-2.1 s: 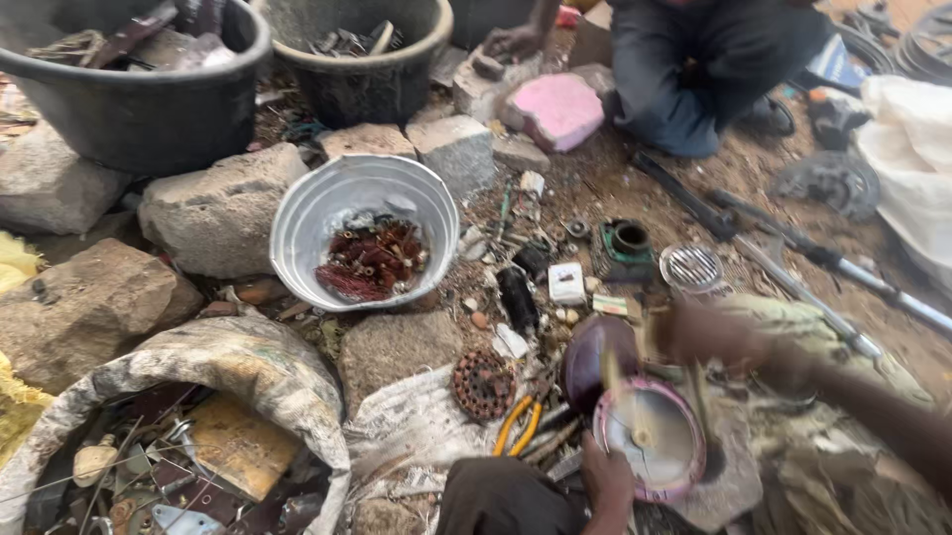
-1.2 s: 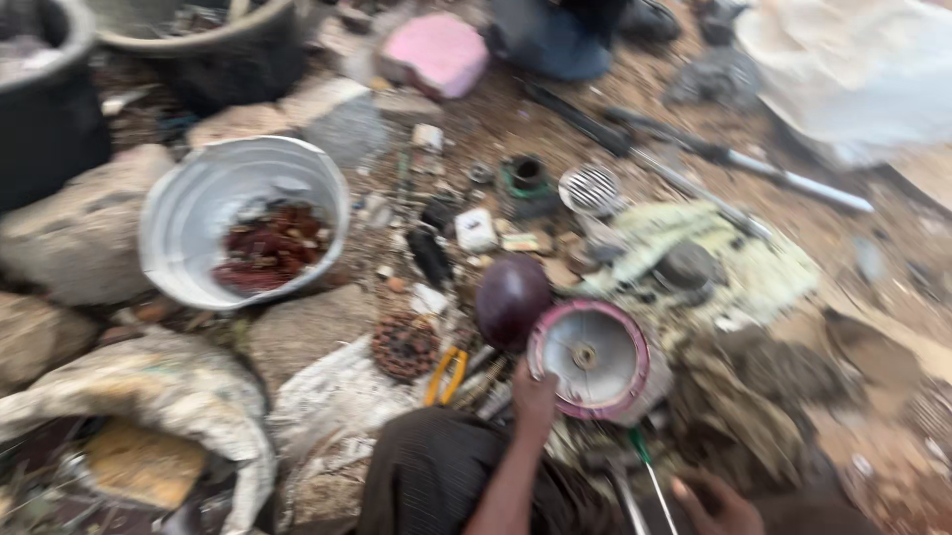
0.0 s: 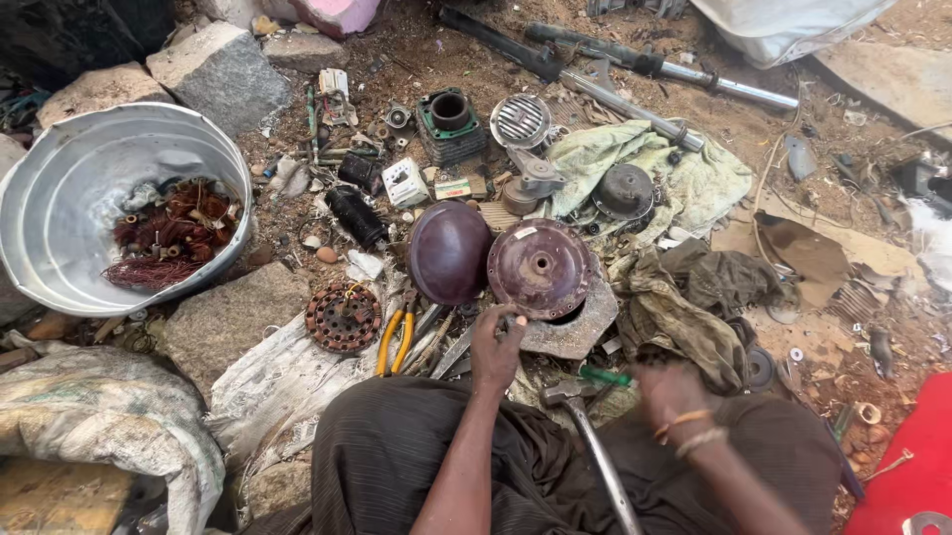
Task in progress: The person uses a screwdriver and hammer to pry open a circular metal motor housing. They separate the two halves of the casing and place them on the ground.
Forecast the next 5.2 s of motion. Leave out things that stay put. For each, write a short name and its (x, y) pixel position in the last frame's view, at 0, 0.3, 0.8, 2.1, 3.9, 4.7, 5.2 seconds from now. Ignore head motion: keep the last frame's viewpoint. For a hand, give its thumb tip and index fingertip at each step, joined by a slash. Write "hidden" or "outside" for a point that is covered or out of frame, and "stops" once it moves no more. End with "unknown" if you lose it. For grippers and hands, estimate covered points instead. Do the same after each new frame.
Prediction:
maroon motor housing half with pink rim and center hole: (540, 267) (540, 267) (549, 279) (559, 301) hidden hidden hidden
green-handled screwdriver: (610, 377) (626, 306) stops
steel-handled hammer: (585, 431) (585, 431) (585, 425) (681, 318) hidden (602, 408) (603, 403)
left hand: (526, 315)/(518, 305) (516, 318)/(501, 303) (571, 322)/(536, 244) (576, 349)/(510, 269) (535, 351)/(542, 304) (416, 272)/(416, 275) (567, 309)/(557, 312)
right hand: (636, 383)/(627, 374) (605, 343)/(600, 344) (570, 433)/(567, 427) (640, 353)/(640, 362) unknown

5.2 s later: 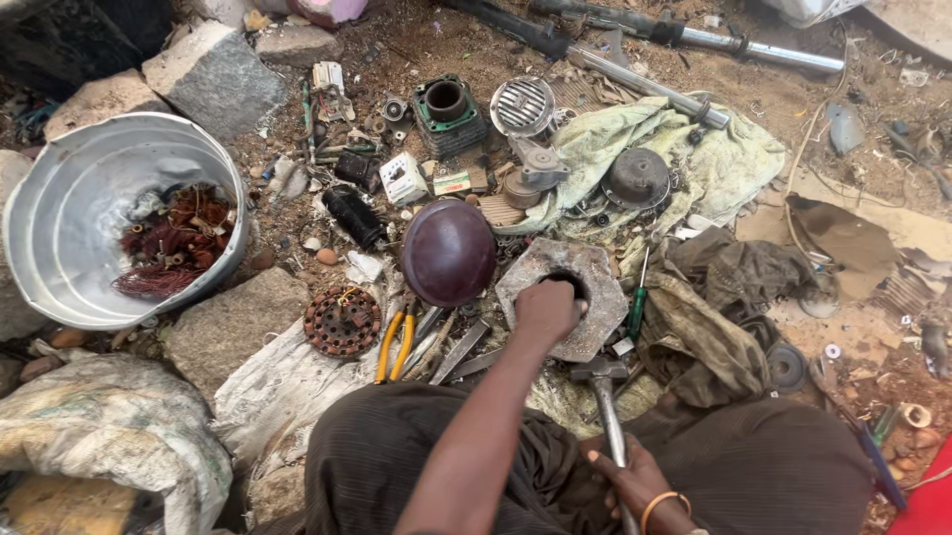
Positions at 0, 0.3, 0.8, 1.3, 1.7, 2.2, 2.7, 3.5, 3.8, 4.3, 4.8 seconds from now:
steel-handled hammer: (608, 410) (612, 407) (620, 414) (620, 430) (607, 439) (615, 441) (609, 435) (568, 451) (568, 451) (594, 426) (596, 438)
flat steel chisel: (461, 351) (461, 351) (461, 351) (461, 351) (458, 329) (453, 302) (493, 297) (484, 291) (488, 288) (589, 296) (597, 309)
small maroon bearing hub: hidden hidden (563, 301) (555, 340) (560, 337) (560, 337) (560, 337) hidden hidden hidden hidden
left hand: (577, 305)/(567, 307) (568, 304)/(566, 306) (542, 304)/(541, 308) (552, 362)/(545, 328) (482, 318)/(476, 307) (462, 295)/(462, 285) (515, 294)/(517, 284) (510, 298)/(511, 284) (516, 295)/(514, 279) (607, 307)/(607, 295) (614, 318)/(617, 298)
right hand: (591, 455)/(611, 437) (588, 455)/(600, 442) (583, 453)/(599, 435) (585, 445)/(605, 430) (591, 443)/(604, 436) (587, 443)/(602, 432) (590, 447)/(610, 428) (553, 354)/(568, 311) (597, 354)/(594, 299) (608, 473)/(630, 421) (621, 432)/(614, 427)

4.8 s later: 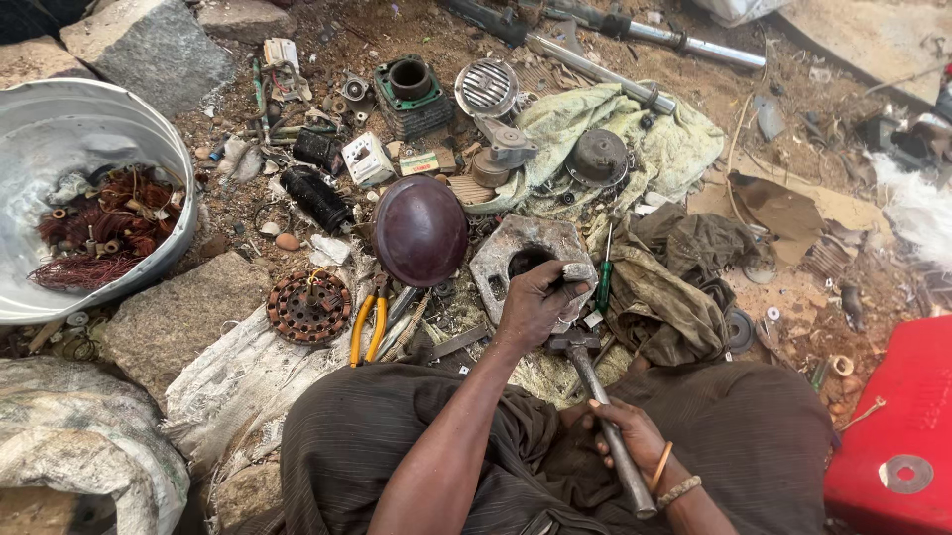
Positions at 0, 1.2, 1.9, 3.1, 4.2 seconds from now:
steel-handled hammer: (592, 385) (675, 308) (782, 301) (751, 333) (549, 429)
flat steel chisel: (573, 276) (573, 284) (582, 294) (582, 293) (450, 346)
left hand: (586, 289)/(587, 270) (582, 300)/(579, 281) (587, 304)/(587, 285) (586, 306)/(588, 286) (571, 328)/(564, 301)
right hand: (594, 403)/(586, 400) (673, 375)/(681, 368) (738, 376)/(736, 375) (686, 404)/(686, 407) (599, 370)/(598, 359)

